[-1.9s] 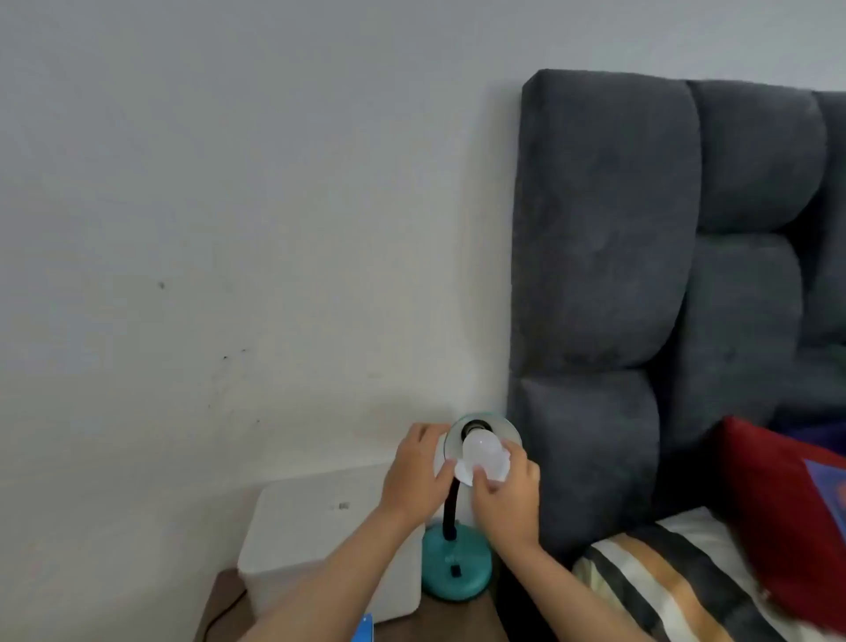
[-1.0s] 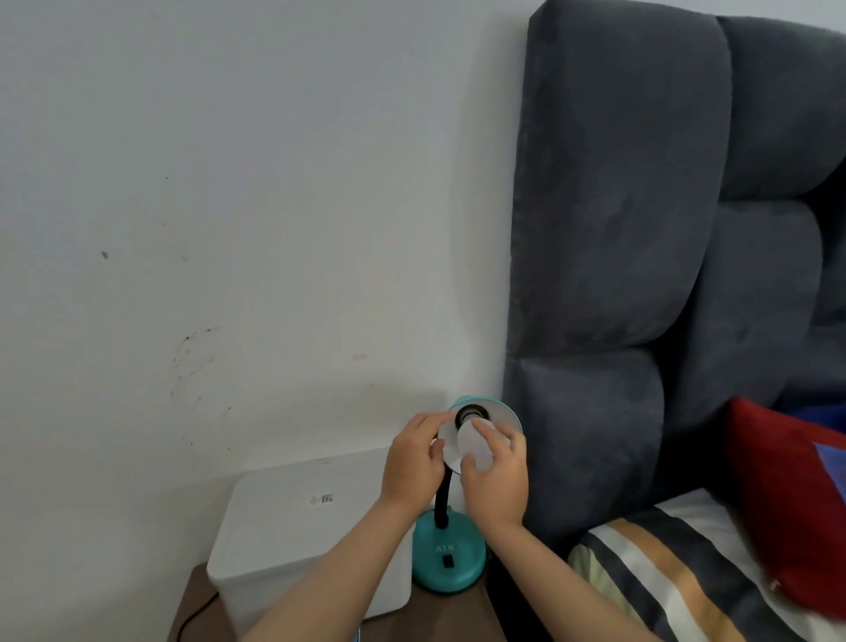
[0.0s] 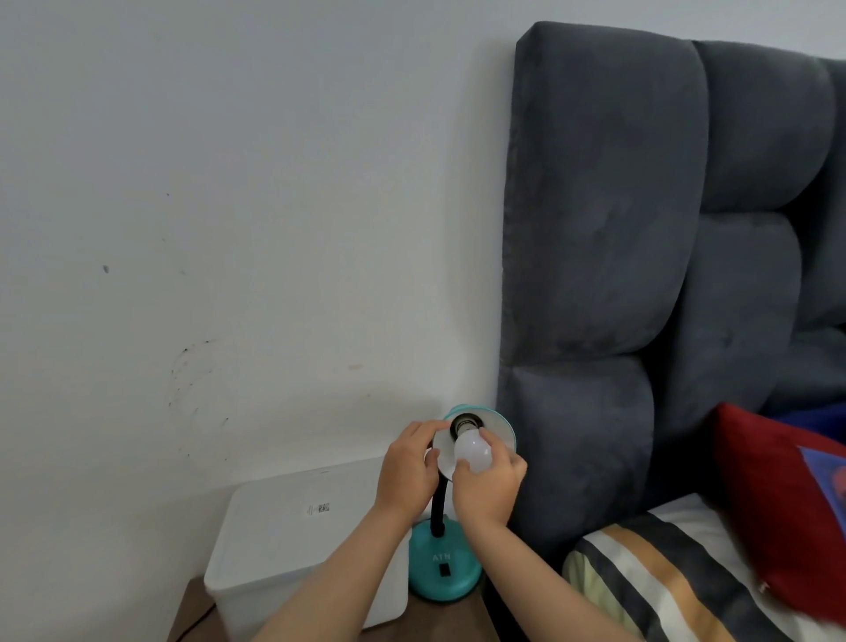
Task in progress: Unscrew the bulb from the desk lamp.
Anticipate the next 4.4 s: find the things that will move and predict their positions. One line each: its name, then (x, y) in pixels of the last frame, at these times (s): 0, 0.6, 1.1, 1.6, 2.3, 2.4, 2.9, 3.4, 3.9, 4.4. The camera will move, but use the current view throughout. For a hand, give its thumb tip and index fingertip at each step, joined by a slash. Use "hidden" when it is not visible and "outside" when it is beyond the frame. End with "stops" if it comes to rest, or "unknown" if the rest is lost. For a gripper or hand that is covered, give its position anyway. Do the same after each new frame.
right hand: (464, 459)/(482, 431) (465, 467)/(488, 434) (463, 464)/(493, 438) (461, 467)/(484, 434) (461, 459)/(473, 438) (463, 458)/(483, 438) (461, 463)/(481, 432) (474, 475)/(471, 431) (463, 463)/(497, 447) (467, 452)/(498, 441)

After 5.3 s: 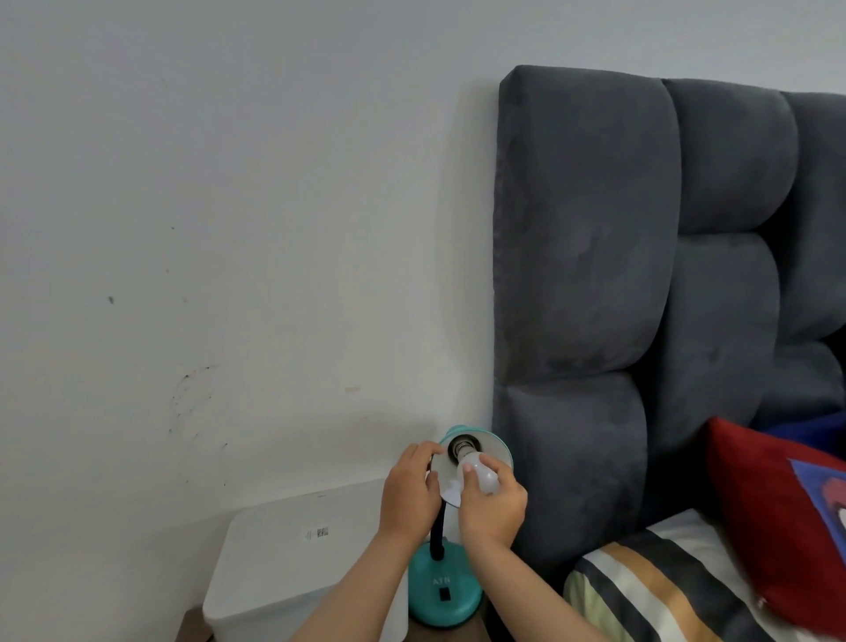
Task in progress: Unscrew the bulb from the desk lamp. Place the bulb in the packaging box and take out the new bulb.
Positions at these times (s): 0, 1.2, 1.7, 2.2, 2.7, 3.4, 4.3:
white light bulb: (477, 471) outside outside outside stops
left hand: (428, 472)/(445, 451) outside outside outside outside outside outside
right hand: (467, 466)/(478, 455) outside outside outside outside outside (365, 590)/(357, 629)

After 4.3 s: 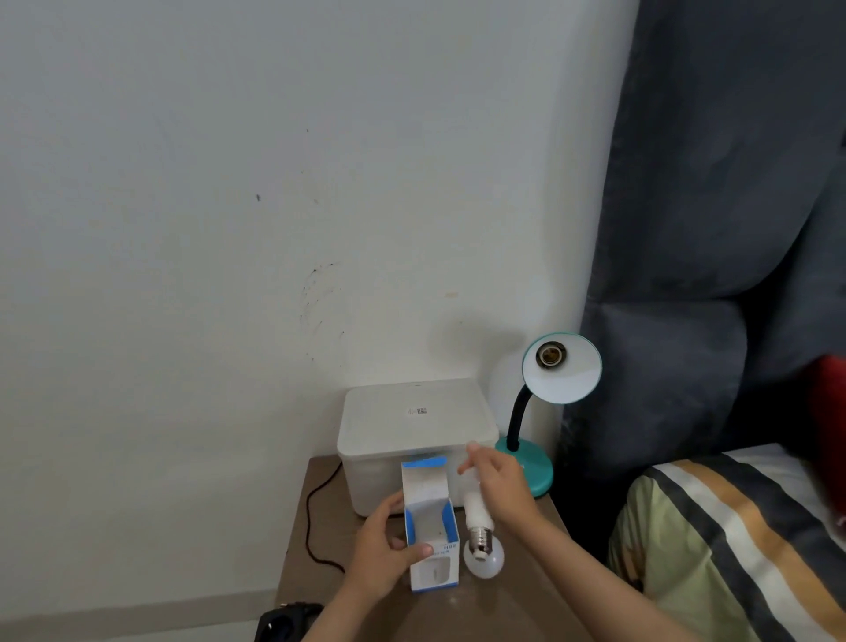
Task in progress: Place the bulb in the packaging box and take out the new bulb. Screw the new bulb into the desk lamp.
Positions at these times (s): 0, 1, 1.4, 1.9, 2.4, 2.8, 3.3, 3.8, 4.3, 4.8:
white light bulb: (477, 510) (497, 592) (480, 547) (584, 397) (574, 370) (566, 369) stops
blue and white bulb packaging box: (432, 541) (432, 546) (435, 546) (446, 531) hidden hidden hidden hidden hidden hidden
left hand: (431, 551)/(409, 496) (434, 557)/(418, 510) (432, 537)/(415, 500) (516, 421)/(500, 387) (537, 367)/(538, 331) (520, 369)/(536, 338) stops
right hand: (469, 448)/(463, 474) (442, 530)/(445, 523) (468, 527)/(462, 511) (579, 390)/(594, 374) (560, 390)/(569, 352) (551, 394)/(558, 352) (547, 383)/(556, 357) (549, 385)/(561, 358) (549, 380)/(570, 359) (550, 372)/(576, 369)

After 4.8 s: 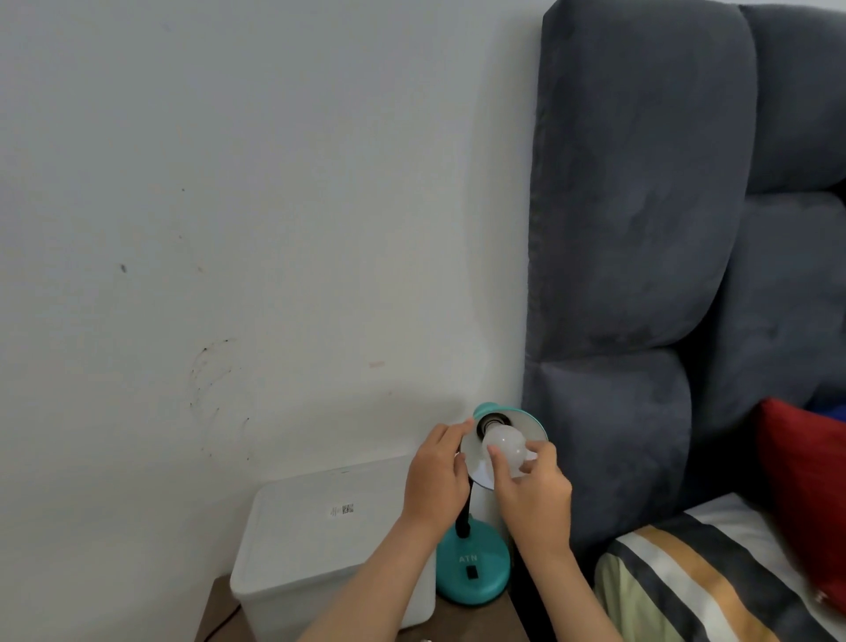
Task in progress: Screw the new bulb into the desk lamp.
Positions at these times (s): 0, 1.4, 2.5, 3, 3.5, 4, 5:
left hand: (457, 455)/(475, 419) (459, 455)/(477, 422) (458, 455)/(478, 422) (457, 454)/(476, 421) (457, 456)/(476, 422) (457, 455)/(476, 422) (381, 512)/(350, 474)
right hand: (490, 453)/(519, 445) (496, 447)/(528, 448) (495, 453)/(525, 444) (489, 473)/(504, 437) (495, 454)/(523, 446) (487, 463)/(509, 434) (433, 531)/(443, 509)

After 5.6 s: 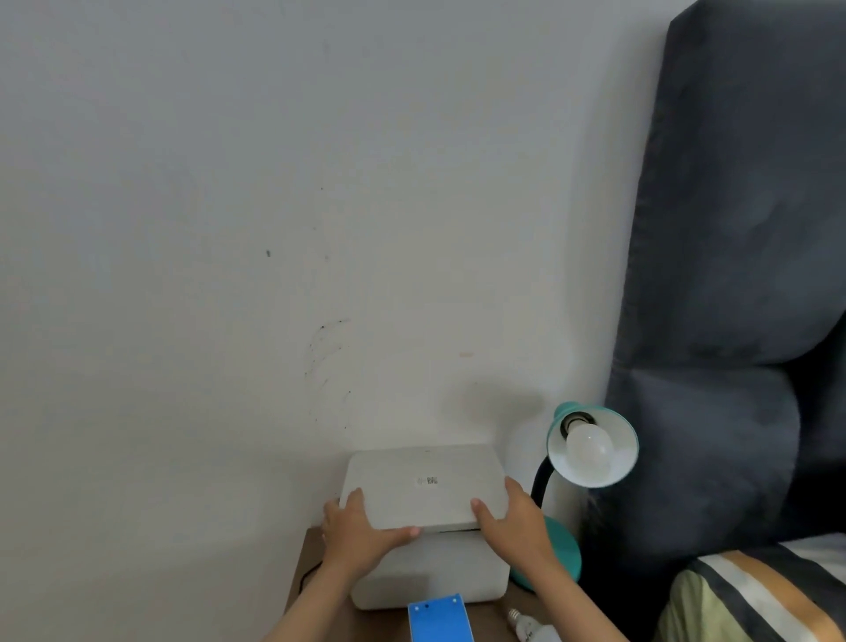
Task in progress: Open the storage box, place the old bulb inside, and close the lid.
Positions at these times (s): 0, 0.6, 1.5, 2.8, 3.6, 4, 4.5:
white light bulb: (534, 630) (534, 630) (534, 630) (533, 531) (445, 471) (451, 478) (451, 478)
white storage box lid: (426, 487) (427, 475) outside outside outside outside outside
left hand: (422, 527)/(365, 495) (423, 509)/(370, 482) outside (407, 528)/(343, 509) (404, 525)/(340, 507) (409, 535)/(340, 515) outside
right hand: (473, 498)/(488, 482) (492, 481)/(504, 462) outside (526, 559)/(548, 519) (449, 478)/(463, 451) (488, 590)/(499, 541) outside

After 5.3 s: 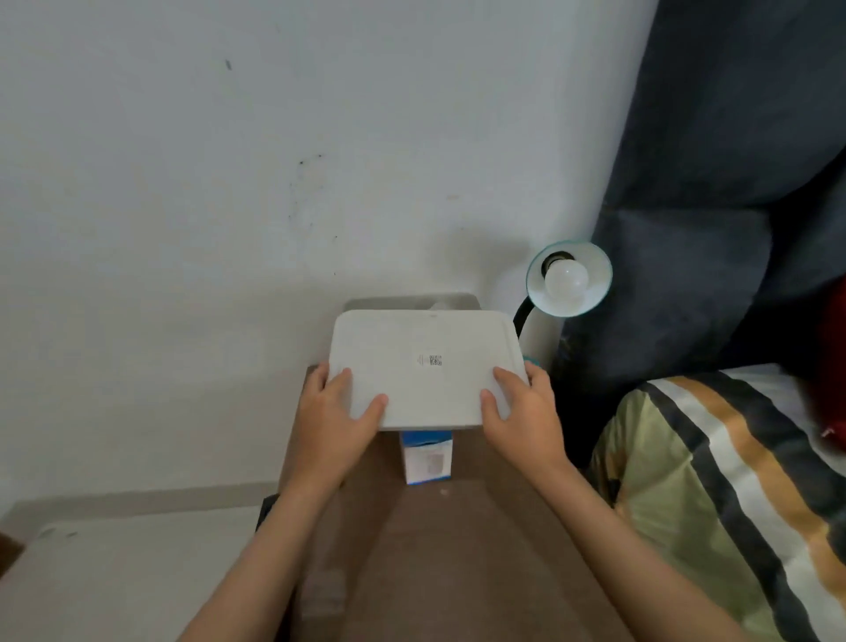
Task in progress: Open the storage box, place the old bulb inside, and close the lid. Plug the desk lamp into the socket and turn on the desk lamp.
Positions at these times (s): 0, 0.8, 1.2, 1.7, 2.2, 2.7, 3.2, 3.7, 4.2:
white storage box lid: (427, 367) (413, 312) (412, 319) (412, 327) stops
black lamp plug with cord: (305, 492) (305, 492) (305, 492) (305, 492) (313, 493) (324, 490) (299, 488) (291, 496) (288, 497)
left hand: (382, 396)/(351, 375) (378, 333)/(357, 330) (377, 338)/(359, 338) (368, 366)/(340, 349) (285, 576)/(251, 539) (284, 589)/(250, 556) (286, 582)/(257, 558) stops
right hand: (485, 396)/(498, 372) (460, 333)/(467, 326) (462, 337)/(468, 332) (440, 350)/(451, 330) (326, 502)/(322, 493) (324, 499)/(317, 493) (304, 490)/(305, 488) (282, 491)/(284, 492) (282, 485)/(276, 490)

